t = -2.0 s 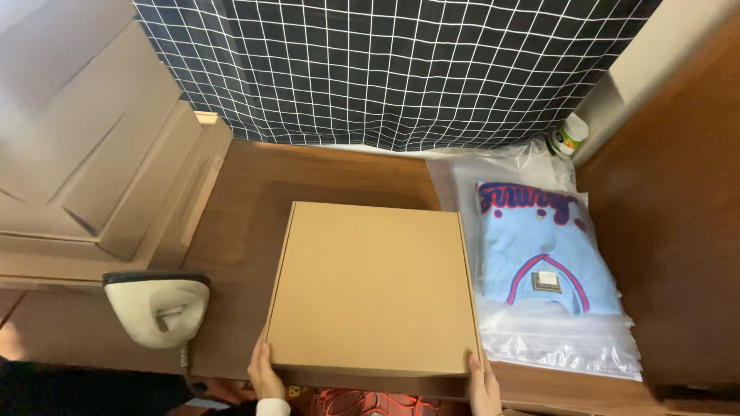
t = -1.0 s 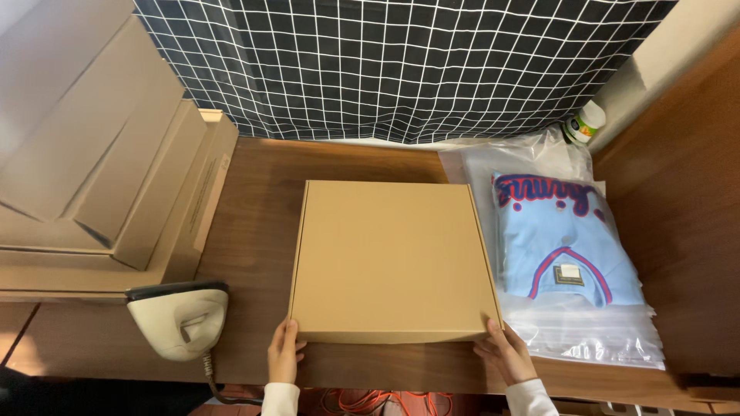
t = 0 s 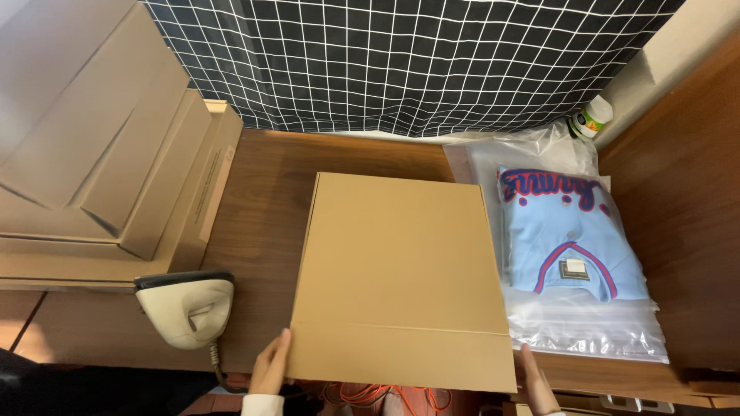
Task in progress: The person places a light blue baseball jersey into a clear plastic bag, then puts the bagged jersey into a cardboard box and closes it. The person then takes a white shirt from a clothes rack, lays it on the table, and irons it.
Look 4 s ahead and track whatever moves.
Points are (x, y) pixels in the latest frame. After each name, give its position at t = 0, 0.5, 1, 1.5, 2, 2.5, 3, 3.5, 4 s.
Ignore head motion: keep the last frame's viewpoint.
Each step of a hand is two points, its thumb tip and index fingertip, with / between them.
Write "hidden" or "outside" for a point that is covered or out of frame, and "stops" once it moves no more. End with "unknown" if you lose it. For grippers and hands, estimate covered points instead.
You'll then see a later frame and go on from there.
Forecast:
brown cardboard mailer box: (401, 272) (404, 275) (403, 270) (405, 197) (410, 196) stops
left hand: (288, 338)/(302, 349) (258, 345)/(288, 348) (230, 307)/(267, 258) (279, 116)/(286, 82) (312, 148)/(313, 136) (291, 191)/(293, 173) (302, 355)/(312, 344) (343, 391)/(352, 391) (440, 399)/(448, 403)
right hand: (525, 350)/(496, 354) (534, 366)/(523, 375) (632, 303)/(582, 317) (587, 137)/(586, 134) (512, 155)/(504, 146) (525, 190)/(526, 178) (510, 356)/(490, 348) (479, 406)/(463, 398) (574, 389)/(559, 377)

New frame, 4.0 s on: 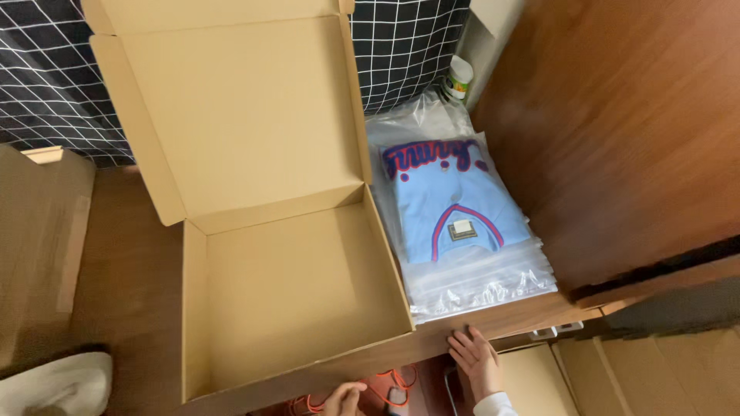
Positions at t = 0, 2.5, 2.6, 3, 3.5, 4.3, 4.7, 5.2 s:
light blue baseball jersey in clear plastic bag: (452, 206) (512, 269) (478, 273) (342, 329) (305, 300) (299, 287) stops
left hand: (365, 392)/(376, 392) (418, 245)/(415, 239) (377, 281)/(376, 274) (197, 328)/(239, 309) (217, 314)/(226, 299) (282, 292)/(257, 258) (376, 266)/(371, 235) (365, 291)/(359, 264)
right hand: (480, 342)/(470, 334) (705, 375)/(679, 371) (674, 367)/(645, 344) (514, 294)/(504, 309) (435, 250)/(416, 240) (397, 246)/(398, 227) (410, 227)/(408, 215) (353, 254)/(357, 227)

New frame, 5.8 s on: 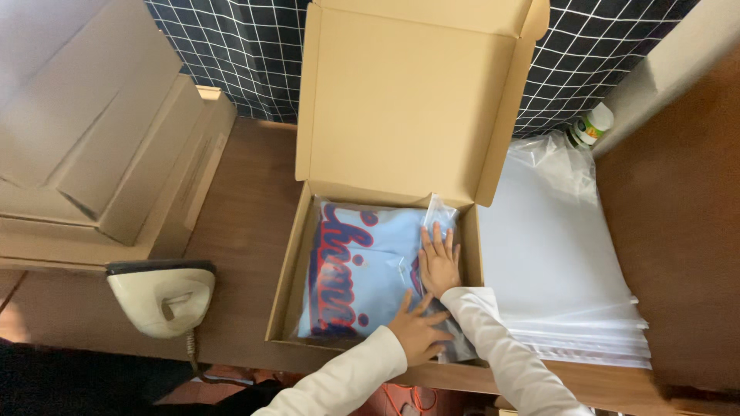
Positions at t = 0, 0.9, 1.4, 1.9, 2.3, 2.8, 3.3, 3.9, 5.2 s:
brown cardboard mailer box: (395, 191) (395, 191) (395, 191) (394, 187) (386, 189) (388, 216) (386, 275) (385, 290) (383, 283)
left hand: (444, 356)/(455, 346) (409, 349)/(417, 331) (288, 148)/(271, 129) (303, 135)/(305, 123) (288, 176)/(282, 149) (278, 219)/(264, 197) (233, 311)/(247, 267) (269, 375)/(271, 348) (271, 356)/(260, 331)
right hand: (422, 258)/(425, 235) (437, 257)/(433, 240) (520, 151)/(519, 145) (524, 112)/(537, 98) (544, 146)/(563, 128) (561, 255)/(579, 218) (567, 356)/(588, 305) (505, 405)/(493, 365) (490, 384)/(481, 350)

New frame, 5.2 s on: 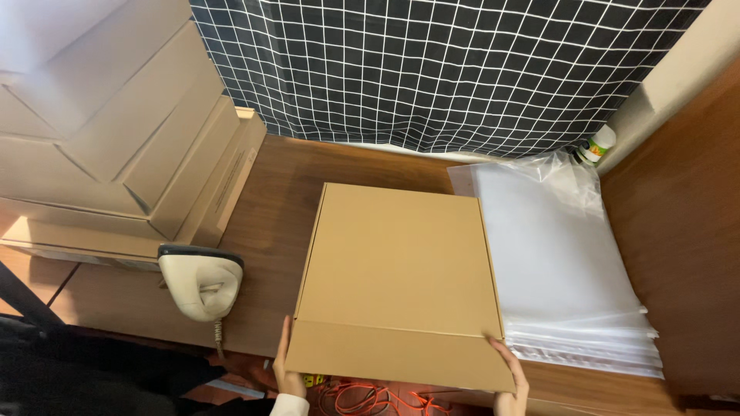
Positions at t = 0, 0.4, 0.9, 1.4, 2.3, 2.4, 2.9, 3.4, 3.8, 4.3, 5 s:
brown cardboard mailer box: (399, 281) (411, 280) (419, 270) (434, 272) (433, 217) (433, 218) (436, 215) (436, 222) (434, 225) (432, 231) (428, 304)
left hand: (294, 345)/(285, 324) (291, 344)/(280, 317) (287, 308)/(285, 285) (280, 248)/(279, 278) (297, 175)/(302, 194) (298, 174)/(300, 195) (301, 172)/(298, 194) (309, 194)/(295, 156) (309, 197)/(306, 199) (312, 221)/(298, 192) (280, 317)/(273, 283)
right hand: (501, 381)/(492, 349) (557, 366)/(538, 325) (590, 342)/(561, 295) (617, 276)/(584, 256) (584, 184)/(583, 179) (583, 185)/(574, 182) (583, 189)/(563, 183) (574, 205)/(553, 181) (590, 200)/(560, 192) (566, 232)/(557, 206) (605, 335)/(566, 315)

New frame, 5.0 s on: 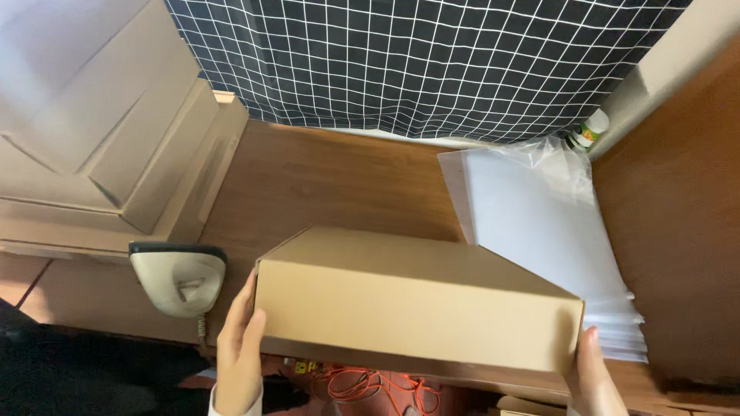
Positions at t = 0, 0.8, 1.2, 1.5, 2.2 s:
brown cardboard mailer box: (416, 298) (387, 294) (383, 296) (382, 294) (428, 307)
left hand: (262, 316)/(254, 280) (275, 365)/(270, 360) (283, 358)/(271, 366) (281, 361)/(268, 367) (303, 320)/(292, 316)
right hand: (595, 330)/(556, 308) (516, 364)/(498, 342) (481, 368)/(481, 343) (480, 371)/(477, 345) outside

